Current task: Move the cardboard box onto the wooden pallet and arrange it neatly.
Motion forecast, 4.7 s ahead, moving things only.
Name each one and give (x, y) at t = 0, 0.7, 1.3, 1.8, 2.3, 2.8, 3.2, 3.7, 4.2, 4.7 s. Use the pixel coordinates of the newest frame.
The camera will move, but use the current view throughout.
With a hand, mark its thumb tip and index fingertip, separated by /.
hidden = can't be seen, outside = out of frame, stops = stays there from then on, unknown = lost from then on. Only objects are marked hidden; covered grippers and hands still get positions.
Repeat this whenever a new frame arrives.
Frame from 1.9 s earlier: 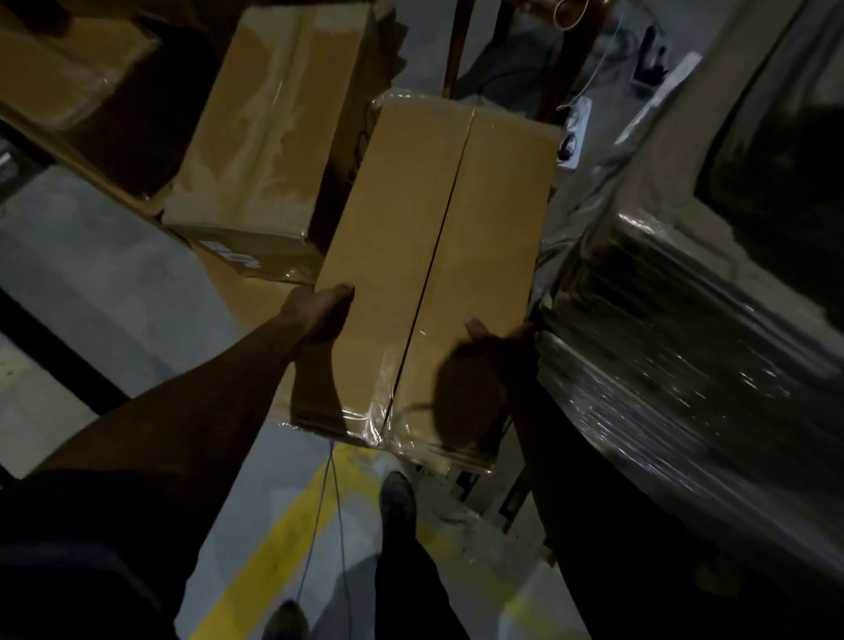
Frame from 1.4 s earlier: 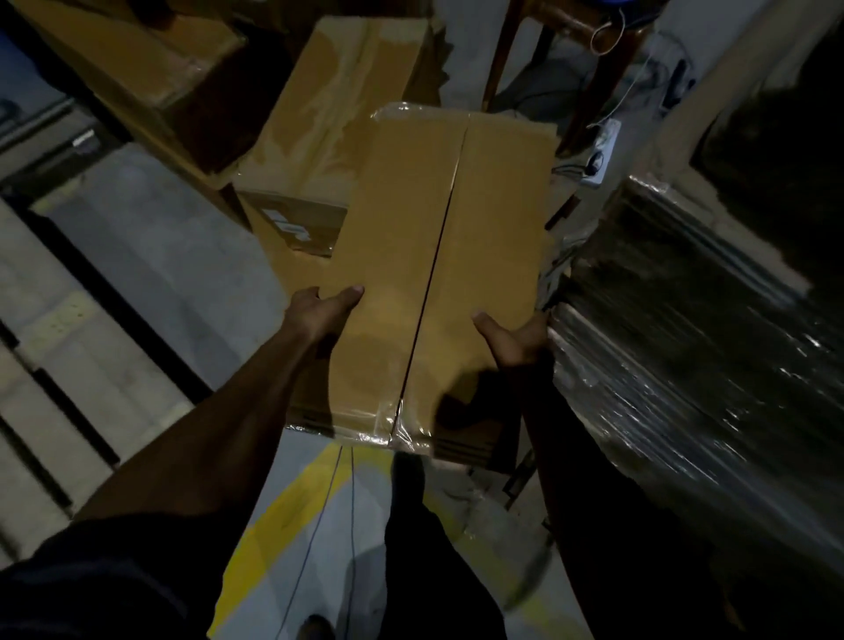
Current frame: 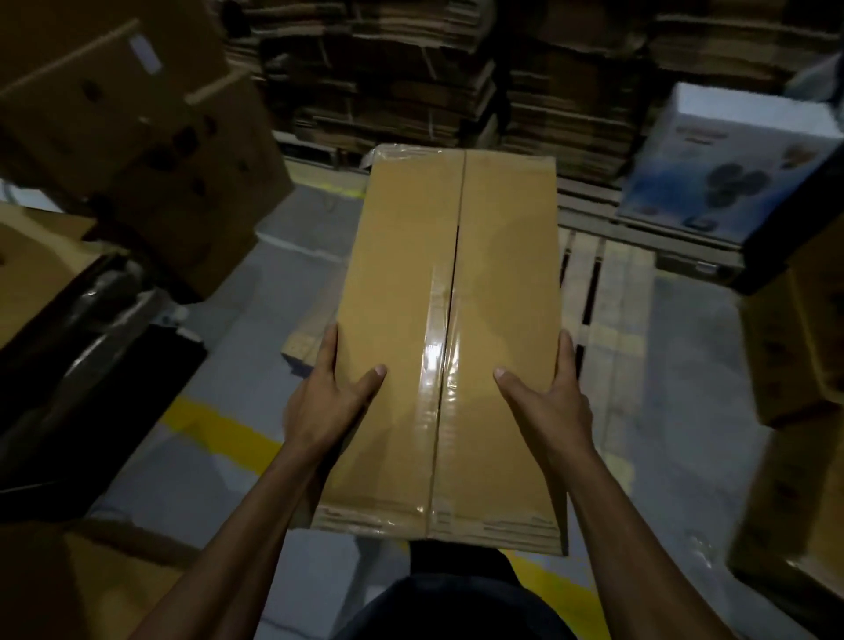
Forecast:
plain cardboard box with clear tape: (448, 340) (344, 245) (343, 212) (362, 207) (399, 229) (406, 231) (404, 228) (413, 209) (416, 200) (416, 199)
left hand: (381, 364)/(328, 320) (255, 207)/(232, 193) (261, 154)/(249, 143) (303, 160)/(292, 149) (348, 196)/(341, 189) (353, 221)/(352, 210) (338, 243)/(342, 231) (349, 235)/(353, 211) (357, 221)/(362, 194) (357, 208)/(354, 207)
right hand: (501, 363)/(570, 326) (333, 207)/(388, 185) (324, 163)/(375, 154) (348, 157)/(385, 167) (389, 206)/(411, 206) (376, 230)/(399, 226) (359, 261)/(384, 236) (379, 246)/(394, 218) (388, 233)/(400, 208) (387, 229)/(416, 215)

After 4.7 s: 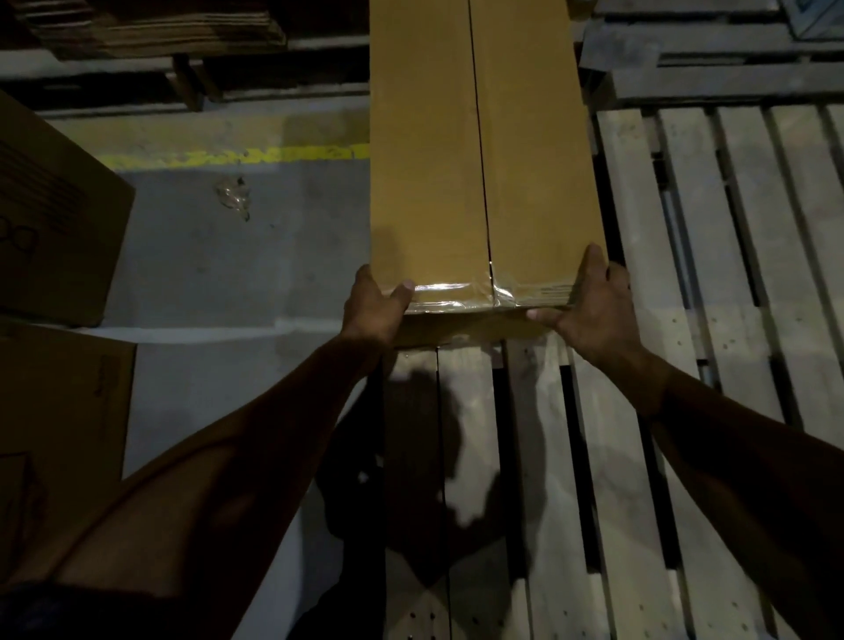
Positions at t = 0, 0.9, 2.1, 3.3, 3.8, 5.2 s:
plain cardboard box with clear tape: (483, 158) (485, 163) (495, 194) stops

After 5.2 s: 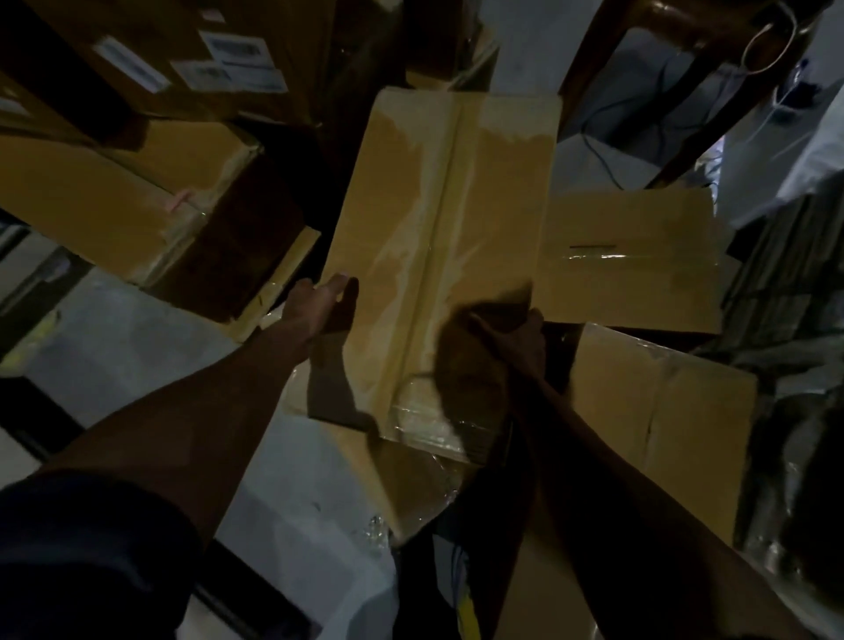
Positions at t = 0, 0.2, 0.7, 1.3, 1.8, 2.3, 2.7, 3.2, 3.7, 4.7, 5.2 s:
cardboard box with pale torn patches: (433, 271) (433, 272) (405, 361) outside hidden hidden hidden hidden hidden outside outside
left hand: (342, 270)/(317, 286) (356, 278)/(341, 297) (310, 381)/(286, 387) outside unknown

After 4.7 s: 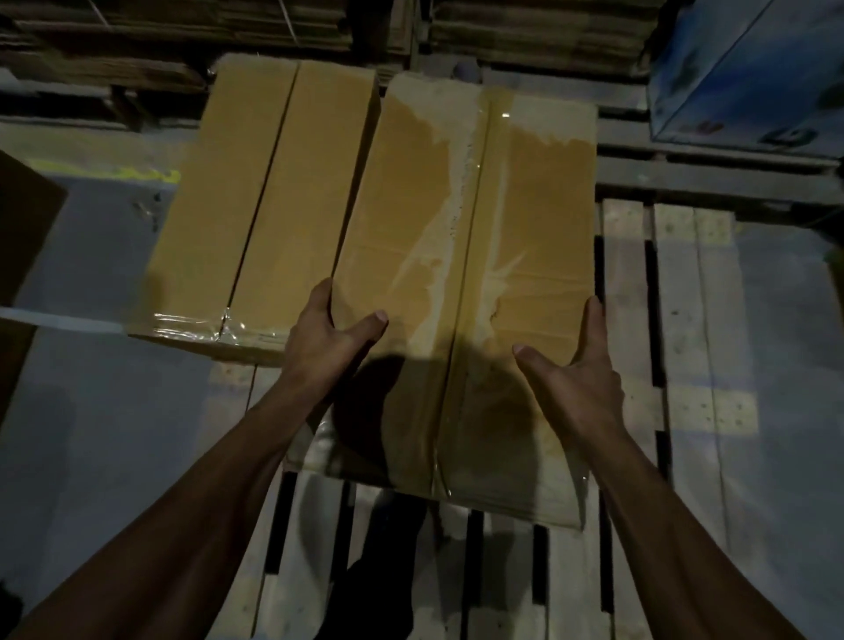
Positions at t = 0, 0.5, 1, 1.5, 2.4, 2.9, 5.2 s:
cardboard box with pale torn patches: (462, 290) (434, 246) (435, 254) (432, 244) (435, 248) (434, 224) (418, 255)
left hand: (386, 310)/(356, 291) (367, 270)/(319, 240) (368, 302)/(325, 259) (319, 377)/(307, 307) (306, 352)/(317, 299) (302, 359)/(315, 309) (383, 104)/(369, 92)
right hand: (524, 341)/(602, 293) (475, 289)/(534, 246) (460, 303)/(497, 270) (407, 402)/(450, 333) (435, 374)/(448, 314) (448, 377)/(448, 311) (482, 103)/(500, 75)

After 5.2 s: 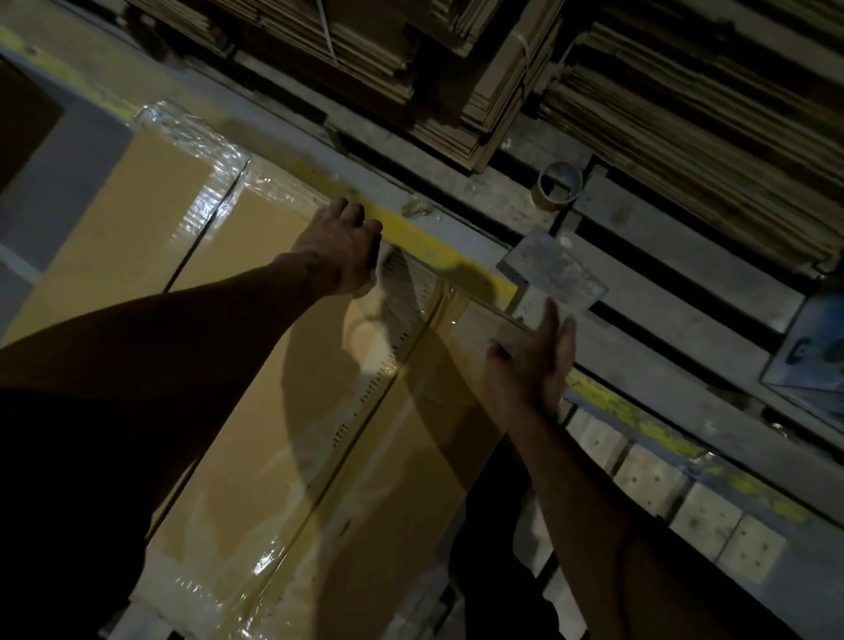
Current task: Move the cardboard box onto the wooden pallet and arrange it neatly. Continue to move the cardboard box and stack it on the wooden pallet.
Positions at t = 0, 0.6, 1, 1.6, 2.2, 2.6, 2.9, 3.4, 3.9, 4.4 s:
left hand: (371, 265)/(365, 232) (379, 267)/(376, 224) (341, 364)/(328, 322) outside outside outside unknown
right hand: (499, 336)/(550, 302) (495, 344)/(523, 325) (481, 411)/(507, 371) outside outside outside unknown

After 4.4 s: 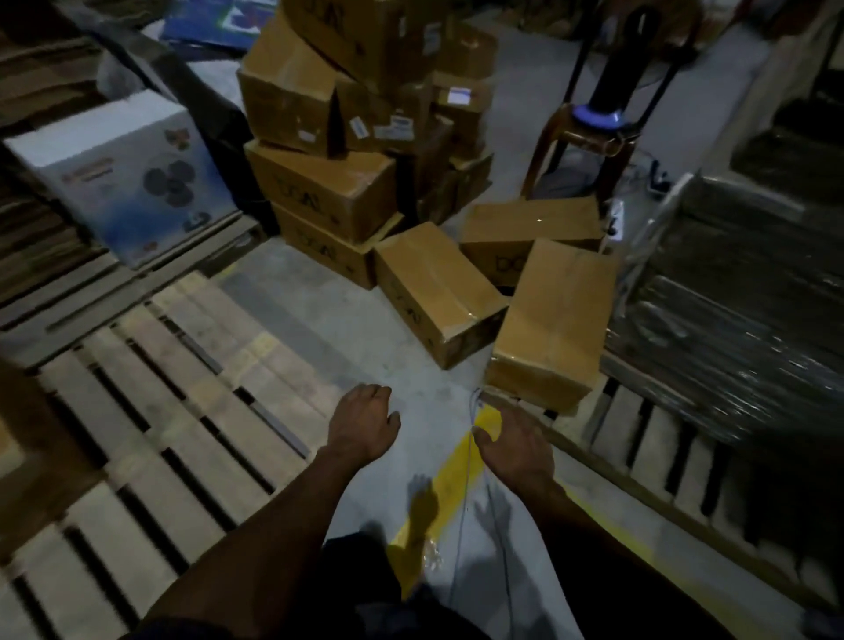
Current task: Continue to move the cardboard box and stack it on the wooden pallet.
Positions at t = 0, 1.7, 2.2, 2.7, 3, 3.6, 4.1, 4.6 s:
cardboard box with exposed corrugation along seam: (554, 323) (555, 313) (560, 331) (571, 351) (519, 398) (316, 501) (172, 479) (23, 457)
left hand: (396, 408)/(384, 388) (524, 308)/(517, 317) (534, 316)/(508, 334) (533, 367)/(505, 379) (498, 469)/(453, 452) (296, 628)/outside (123, 587)/outside outside

